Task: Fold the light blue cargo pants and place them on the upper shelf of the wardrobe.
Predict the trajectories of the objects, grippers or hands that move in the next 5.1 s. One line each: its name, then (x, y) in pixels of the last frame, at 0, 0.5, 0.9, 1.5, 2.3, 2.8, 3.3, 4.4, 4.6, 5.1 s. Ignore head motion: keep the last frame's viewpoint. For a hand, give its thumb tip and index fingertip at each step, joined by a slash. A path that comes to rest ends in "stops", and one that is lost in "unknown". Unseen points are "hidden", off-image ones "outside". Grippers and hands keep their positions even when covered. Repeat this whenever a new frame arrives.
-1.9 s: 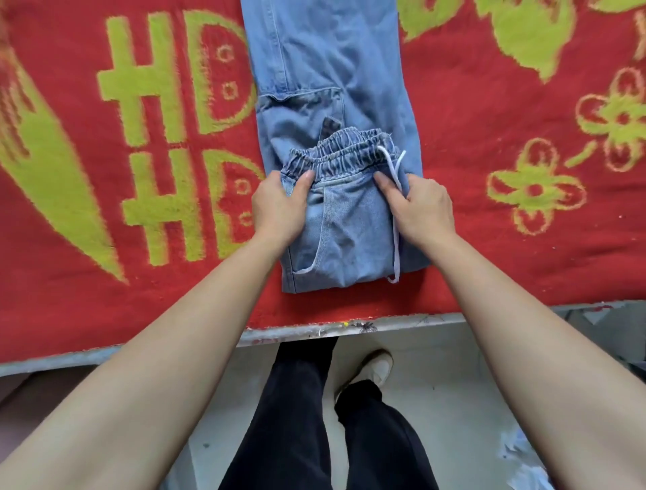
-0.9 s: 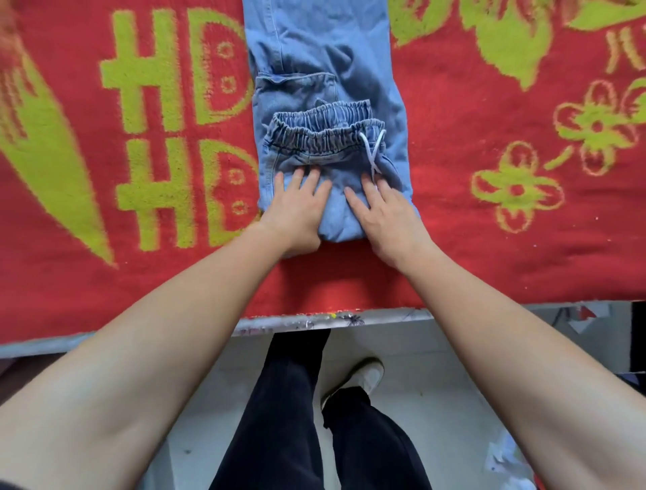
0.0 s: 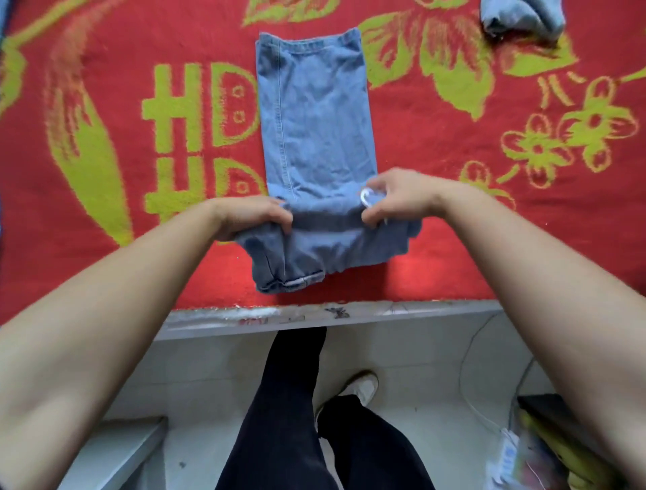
light blue cargo pants: (323, 197) (315, 146) (316, 152) (314, 165) (319, 154) (321, 198) (321, 197) (324, 196) (324, 199) (284, 26)
left hand: (290, 237)/(292, 233) (288, 156)/(274, 174) (296, 180)/(268, 188) (297, 192)/(259, 194) (272, 65)/(271, 56) (270, 250)/(278, 238) (294, 237)/(284, 238) (291, 185)/(290, 160) (298, 188)/(292, 161) (232, 106)/(224, 12)
right hand: (367, 224)/(370, 215) (346, 161)/(376, 136) (344, 171)/(368, 147) (345, 187)/(370, 168) (353, 65)/(351, 61) (389, 236)/(379, 227) (355, 226)/(363, 228) (342, 180)/(335, 153) (335, 188)/(336, 162) (347, 48)/outside

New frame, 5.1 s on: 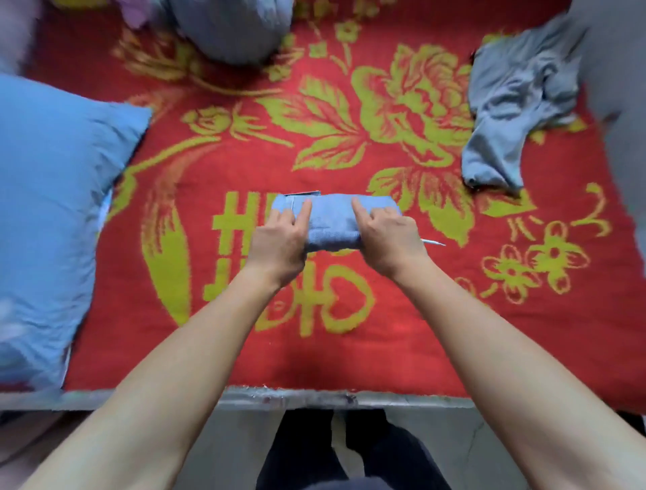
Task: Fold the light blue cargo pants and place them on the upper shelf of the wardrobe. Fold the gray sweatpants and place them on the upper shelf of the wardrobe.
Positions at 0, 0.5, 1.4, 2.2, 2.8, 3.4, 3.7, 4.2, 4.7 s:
light blue cargo pants: (334, 220) (207, 272) hidden hidden hidden hidden hidden hidden hidden
left hand: (297, 258)/(299, 209) (57, 372)/(62, 286) unknown
right hand: (370, 237)/(358, 193) (299, 293)/(250, 246) unknown

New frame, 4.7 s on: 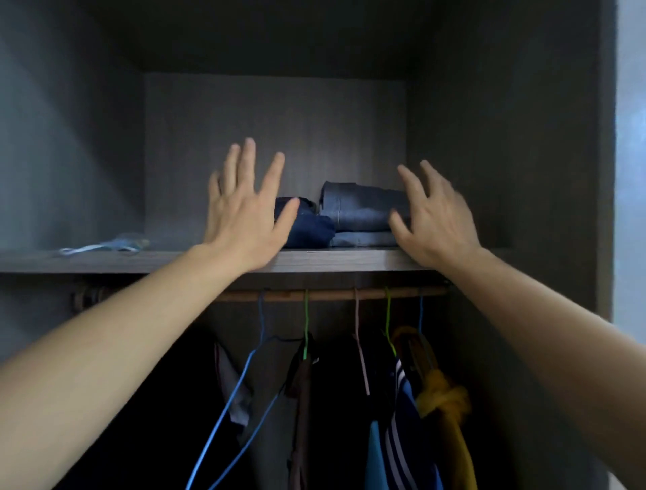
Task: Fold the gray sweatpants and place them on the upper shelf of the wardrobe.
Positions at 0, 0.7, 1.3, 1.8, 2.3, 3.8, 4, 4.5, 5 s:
left hand: (293, 196)/(274, 150) outside/(267, 466) unknown
right hand: (391, 211)/(405, 165) outside unknown

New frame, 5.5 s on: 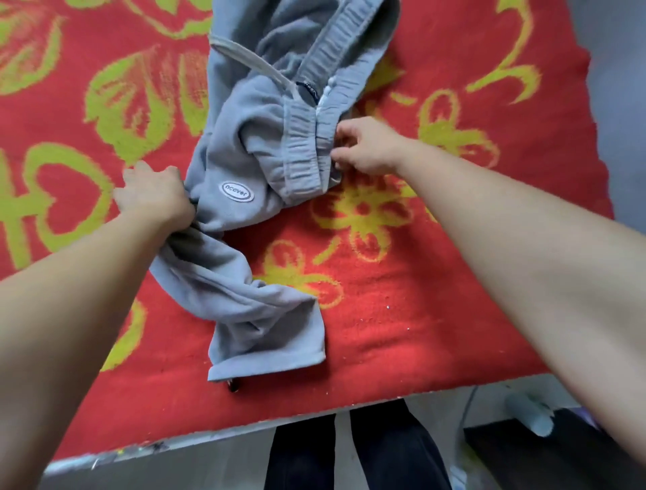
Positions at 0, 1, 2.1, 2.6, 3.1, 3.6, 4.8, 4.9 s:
gray sweatpants: (260, 152) (255, 152) hidden hidden hidden hidden (226, 215) (269, 253)
left hand: (179, 202)/(168, 187) (211, 247)/(192, 261) unknown
right hand: (336, 158)/(332, 156) (371, 143)/(364, 131) unknown

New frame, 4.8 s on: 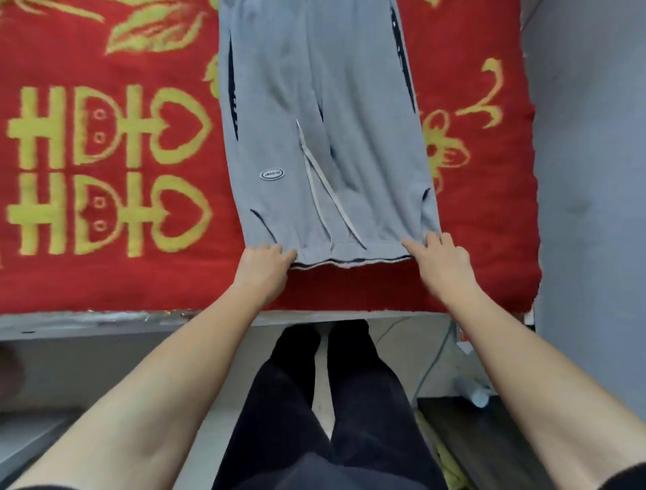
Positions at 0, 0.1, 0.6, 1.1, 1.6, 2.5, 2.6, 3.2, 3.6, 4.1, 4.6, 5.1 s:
gray sweatpants: (323, 126) (328, 160) (334, 182) (336, 197) (333, 176) (284, 183) (282, 183) (296, 238) (290, 191) (289, 167) (284, 142) (283, 128)
left hand: (280, 270)/(289, 254) (285, 289)/(295, 266) (318, 278)/(327, 255) (420, 245)/(403, 255) (392, 256)/(386, 257) (264, 265)/(258, 263) (260, 243)/(254, 251) (264, 286)/(255, 290) (248, 226)/(235, 223) (266, 123)/(259, 128) (253, 113)/(251, 112) (243, 99)/(241, 108)
right hand: (430, 265)/(411, 246) (417, 279)/(404, 258) (404, 241)/(427, 235) (421, 166)/(422, 181) (403, 147)/(398, 143) (277, 179)/(286, 164) (303, 185)/(328, 168) (323, 275)/(337, 277) (326, 205)/(352, 195) (293, 82)/(293, 86) (282, 14)/(291, 5) (255, 15)/(254, 2)

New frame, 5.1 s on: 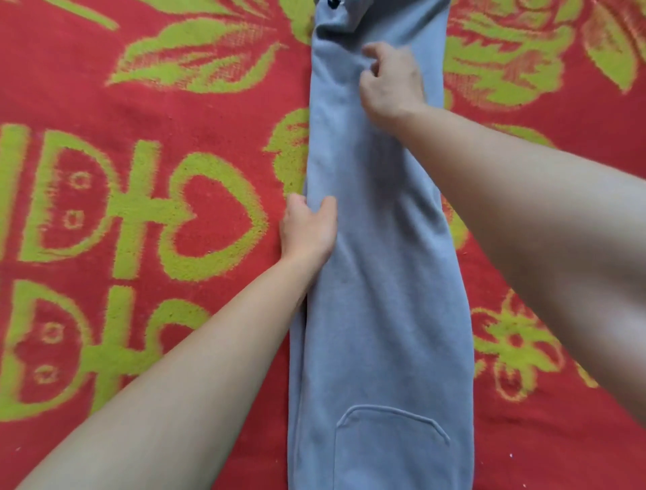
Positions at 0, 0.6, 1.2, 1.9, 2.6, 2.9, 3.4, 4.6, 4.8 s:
gray sweatpants: (382, 248) (378, 193) (377, 196) (388, 304) (382, 343) (380, 335) (382, 324) (392, 432) (413, 369)
left hand: (330, 199)/(320, 208) (338, 118)/(325, 132) (344, 113)/(331, 122) (284, 144)/(292, 155) (323, 235)/(308, 238) (353, 185)/(309, 185) (351, 197)/(345, 166) (357, 380)/(341, 357) (373, 324)/(355, 286)
right hand: (371, 70)/(368, 47) outside (410, 5)/(403, 27) (450, 218)/(428, 209) (464, 288)/(425, 250) (454, 195)/(468, 175) (436, 199)/(439, 179) (450, 373)/(439, 349) (500, 321)/(494, 292)

